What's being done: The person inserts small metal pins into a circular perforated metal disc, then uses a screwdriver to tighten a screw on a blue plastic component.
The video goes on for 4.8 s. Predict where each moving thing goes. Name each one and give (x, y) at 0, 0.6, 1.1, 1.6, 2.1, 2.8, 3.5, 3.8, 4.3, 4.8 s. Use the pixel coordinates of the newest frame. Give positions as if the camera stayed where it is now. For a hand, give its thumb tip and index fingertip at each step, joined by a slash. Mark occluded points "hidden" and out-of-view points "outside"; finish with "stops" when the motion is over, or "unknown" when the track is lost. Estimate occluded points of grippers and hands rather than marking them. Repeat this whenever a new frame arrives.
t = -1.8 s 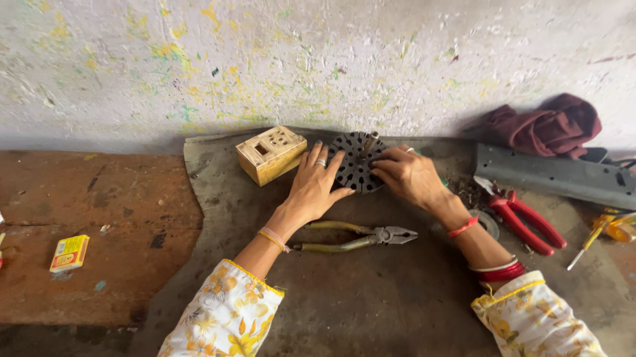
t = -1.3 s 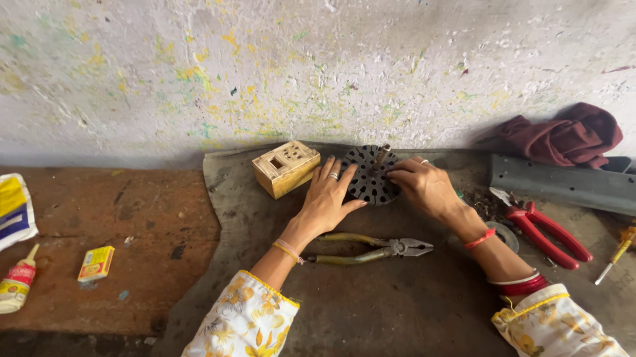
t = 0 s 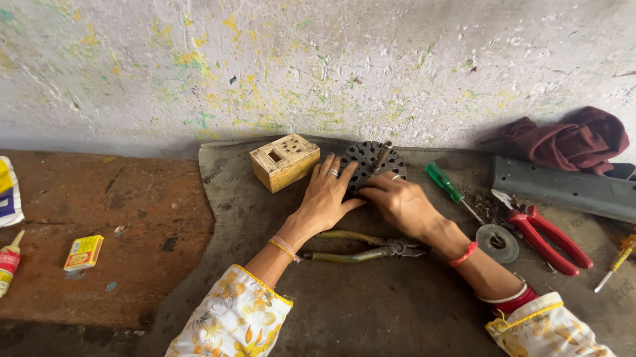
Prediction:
right hand: (379, 200)/(364, 189) (379, 199)/(364, 189) (390, 186)/(375, 177) (399, 182)/(387, 172) (394, 179)/(386, 172) (389, 183)/(384, 174) (382, 189)/(370, 182) (382, 194)/(370, 184) (372, 205)/(362, 195) (376, 199)/(365, 189)

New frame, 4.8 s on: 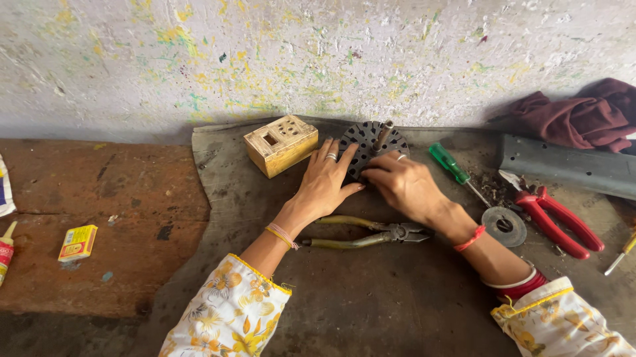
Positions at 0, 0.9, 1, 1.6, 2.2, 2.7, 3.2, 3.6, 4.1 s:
right hand: (378, 182)/(365, 172) (397, 162)/(390, 154) (395, 165)/(388, 155) (395, 167)/(386, 159) (392, 166)/(383, 157) (392, 168)/(380, 159) (379, 180)/(368, 171) (379, 181)/(366, 171) (391, 169)/(379, 158)

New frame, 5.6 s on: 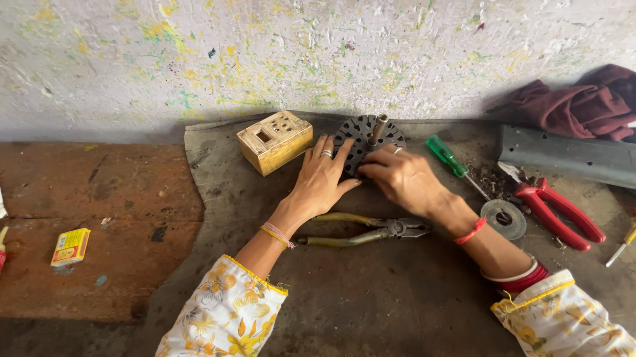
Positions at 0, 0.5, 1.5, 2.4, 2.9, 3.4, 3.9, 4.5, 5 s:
right hand: (376, 176)/(364, 167) (371, 184)/(361, 175) (388, 166)/(377, 156) (368, 184)/(358, 174) (384, 169)/(374, 159) (396, 161)/(385, 152) (381, 173)/(369, 164) (382, 171)/(370, 162) (372, 181)/(363, 172)

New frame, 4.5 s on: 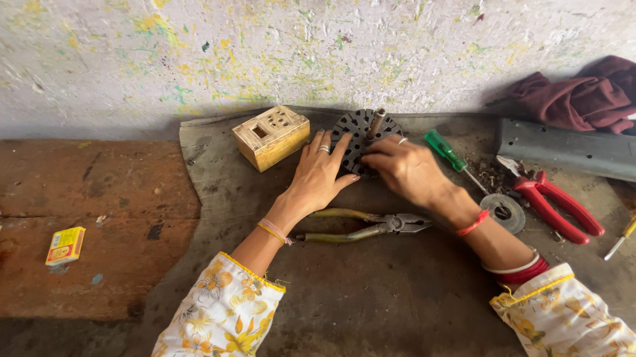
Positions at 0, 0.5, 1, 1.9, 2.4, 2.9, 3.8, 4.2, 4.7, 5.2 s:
right hand: (378, 166)/(366, 157) (369, 176)/(359, 167) (369, 174)/(359, 164) (382, 162)/(374, 153) (379, 164)/(368, 154) (376, 164)/(364, 156) (374, 169)/(362, 159) (392, 159)/(377, 146) stops

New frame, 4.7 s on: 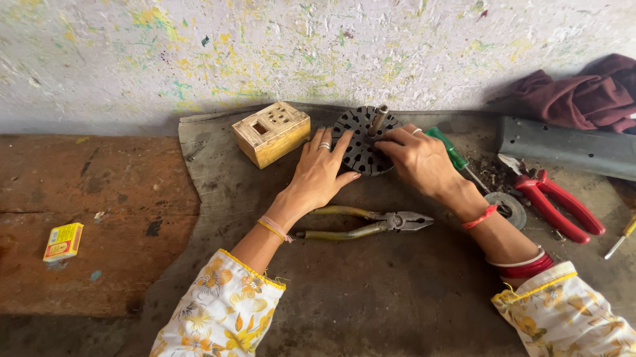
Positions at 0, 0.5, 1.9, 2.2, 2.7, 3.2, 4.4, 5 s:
right hand: (396, 156)/(382, 144) (397, 156)/(383, 144) (382, 157)/(364, 153) (396, 153)/(382, 144) (378, 167)/(364, 158) (374, 176)/(359, 165) (373, 167)/(364, 159) (383, 163)/(366, 154)

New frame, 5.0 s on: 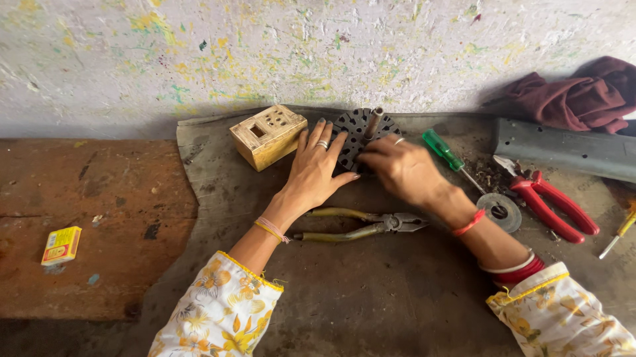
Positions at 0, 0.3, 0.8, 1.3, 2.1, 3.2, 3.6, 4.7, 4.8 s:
small dark abrasive block: hidden hidden hidden hidden hidden (388, 150) (395, 143) (414, 124) (416, 120)
left hand: (354, 177)/(341, 133) (355, 175)/(341, 132) (356, 174)/(344, 131) (355, 175)/(344, 132) (355, 175)/(345, 132) (353, 176)/(343, 133) (350, 176)/(342, 132) (382, 133)/(376, 124) (378, 134)/(372, 132)
right hand: (378, 163)/(361, 155) (388, 159)/(371, 147) (393, 154)/(383, 143) (379, 160)/(366, 152) (400, 150)/(387, 137) (397, 149)/(386, 137) (366, 173)/(356, 162) (423, 116)/(419, 109) (419, 118)/(423, 104)

